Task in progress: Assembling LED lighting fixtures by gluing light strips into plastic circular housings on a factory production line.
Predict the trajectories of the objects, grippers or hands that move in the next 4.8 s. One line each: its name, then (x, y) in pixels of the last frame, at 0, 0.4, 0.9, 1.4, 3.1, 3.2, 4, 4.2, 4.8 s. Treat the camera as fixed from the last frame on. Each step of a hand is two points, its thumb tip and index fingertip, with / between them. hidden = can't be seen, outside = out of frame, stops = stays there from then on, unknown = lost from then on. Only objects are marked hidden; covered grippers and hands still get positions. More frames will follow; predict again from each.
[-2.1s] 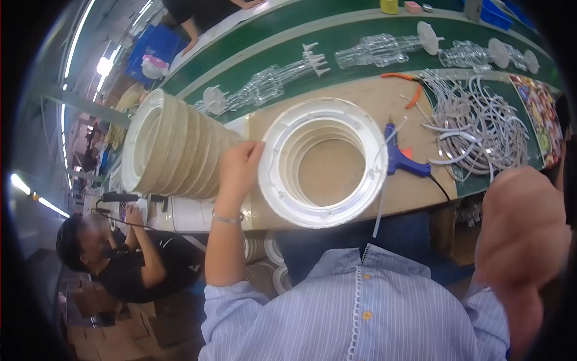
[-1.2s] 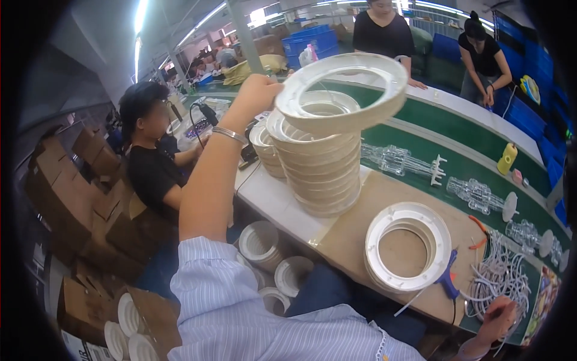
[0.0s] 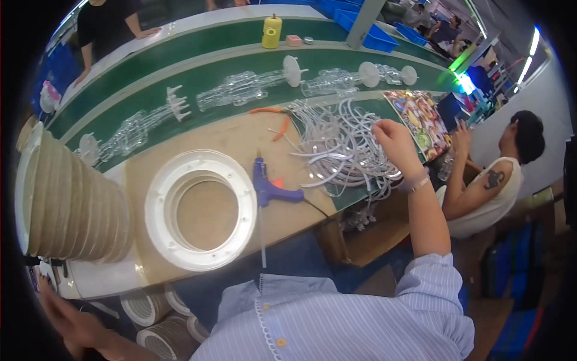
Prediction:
white LED light strip with wire: hidden (353, 141) (412, 84) (411, 49) (252, 56) (240, 59) (220, 138) (220, 139) (227, 146)
right hand: (377, 129)/(376, 131) (350, 139)/(356, 136) (412, 71)/(407, 70) (422, 38)/(420, 40) (239, 16)/(248, 1) (247, 17)/(251, 4) (284, 189)/(267, 153) (263, 197)/(250, 162) (265, 192)/(259, 172)

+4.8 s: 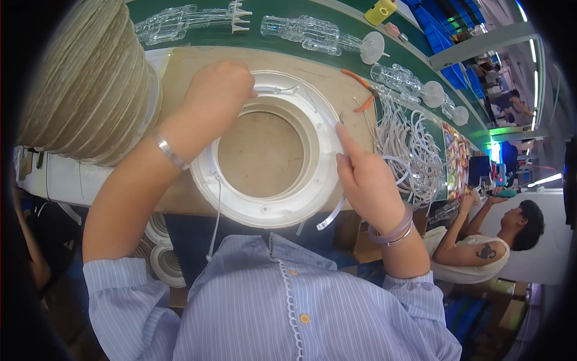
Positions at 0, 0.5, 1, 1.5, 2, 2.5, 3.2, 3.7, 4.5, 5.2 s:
white LED light strip with wire: (299, 88) (298, 94) (303, 96) (305, 93) (305, 99) (292, 92) stops
blue hot glue gun: (354, 169) (354, 169) (354, 169) (354, 169) (354, 169) (356, 158) (401, 134) (322, 92) (315, 91) (307, 92)
left hand: (241, 92)/(239, 94) (281, 205)/(286, 189) (271, 219)/(278, 207) (259, 209)/(267, 206) (258, 217)/(267, 211) (260, 234)/(269, 212) (212, 156)/(212, 137) (217, 190)/(206, 164) unknown
right hand: (344, 160)/(342, 137) (336, 168)/(338, 146) (327, 167)/(336, 147) (331, 162)/(328, 149) (371, 162)/(366, 147) (361, 171)/(361, 146) (402, 172)/(396, 148) (343, 123)/(339, 120) (338, 120)/(338, 120) (332, 121)/(333, 121)

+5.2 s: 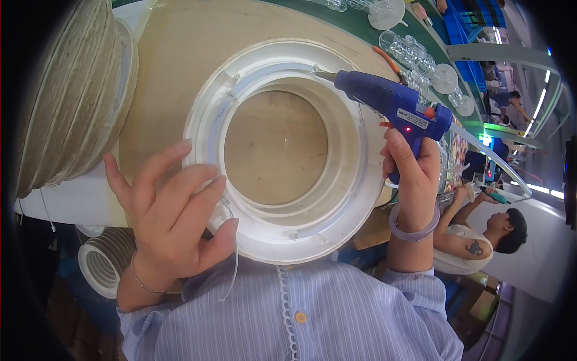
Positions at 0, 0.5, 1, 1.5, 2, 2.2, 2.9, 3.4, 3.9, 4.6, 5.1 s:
blue hot glue gun: (395, 104) (403, 121) (365, 109) (354, 108) (362, 111) (356, 119) (378, 157) (354, 193) (348, 193) (357, 190) (354, 194)
left hand: (220, 219)/(212, 184) (231, 223)/(217, 196) (244, 219)/(239, 188) (245, 222)/(242, 188) (247, 221)/(243, 188) (241, 223)/(237, 189) (252, 259)/(246, 239) (263, 272)/(261, 250) (262, 271)/(260, 245) (254, 265)/(250, 254) (268, 271)/(260, 242)
right hand: (393, 132)/(387, 126) (405, 152)/(394, 135) (378, 145)/(364, 124) (363, 140)/(357, 119) (370, 147)/(363, 127) (368, 150)/(361, 130) (382, 195)/(374, 159) (369, 225)/(358, 196) (367, 221)/(357, 191) (369, 225)/(362, 189) (365, 228)/(360, 191)

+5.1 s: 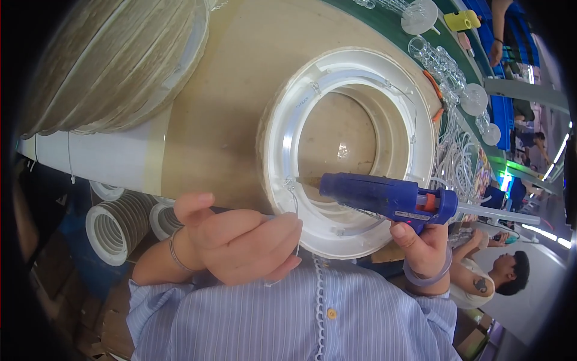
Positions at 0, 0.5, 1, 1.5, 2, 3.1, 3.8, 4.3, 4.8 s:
blue hot glue gun: (388, 198) (398, 211) (410, 243) (408, 242) (412, 243) (409, 262) (406, 247) (435, 243) (440, 245)
left hand: (293, 260)/(291, 229) (294, 267)/(288, 224) (322, 292)/(317, 243) (313, 271)/(306, 249) (310, 265)/(309, 251) (304, 271)/(303, 250) (279, 286)/(284, 279) (295, 262)/(305, 255) (303, 238)/(316, 240)
right hand: (393, 233)/(393, 197) (403, 246)/(403, 207) (419, 267)/(421, 231) (417, 265)/(417, 231) (417, 273)/(422, 231) (409, 286)/(413, 262) (405, 271)/(405, 244) (431, 263)/(432, 245) (437, 263)/(437, 240)

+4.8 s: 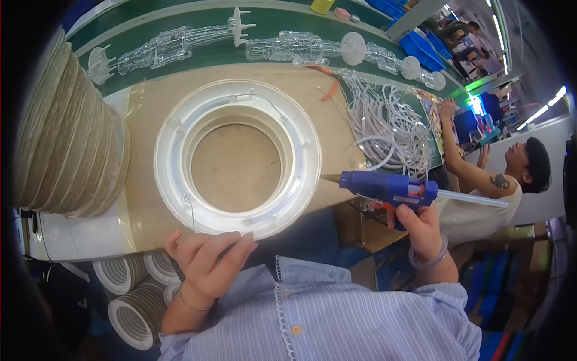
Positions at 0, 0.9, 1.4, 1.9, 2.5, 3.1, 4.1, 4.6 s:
blue hot glue gun: (389, 189) (366, 182) (350, 173) (349, 173) (355, 170) (374, 146) (331, 109) (334, 109)
right hand: (398, 208)/(385, 187) (391, 201)/(378, 182) (378, 188)/(371, 176) (377, 190)/(371, 177) (381, 193)/(376, 174) (391, 170)/(382, 159) (357, 124)/(352, 130) (357, 124)/(354, 127)

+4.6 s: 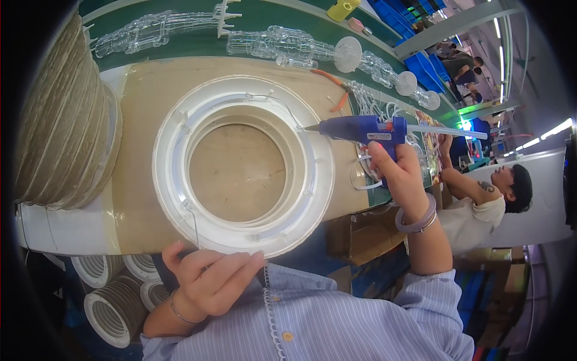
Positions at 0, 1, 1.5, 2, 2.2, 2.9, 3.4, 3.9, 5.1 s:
white plastic ring housing: (243, 168) (243, 168) (227, 153) (229, 65) hidden hidden hidden hidden hidden
white LED light strip with wire: (279, 100) (279, 100) (279, 100) outside hidden hidden hidden hidden hidden
blue hot glue gun: (365, 130) (417, 133) (331, 145) (333, 151) stops
right hand: (373, 144)/(366, 145) (384, 143)/(370, 137) (326, 154)/(325, 136) (329, 159)/(330, 134) (328, 166)/(335, 131) (374, 183)/(395, 152) (374, 190)/(394, 161) (407, 156)/(411, 144) (437, 125)/(432, 124)

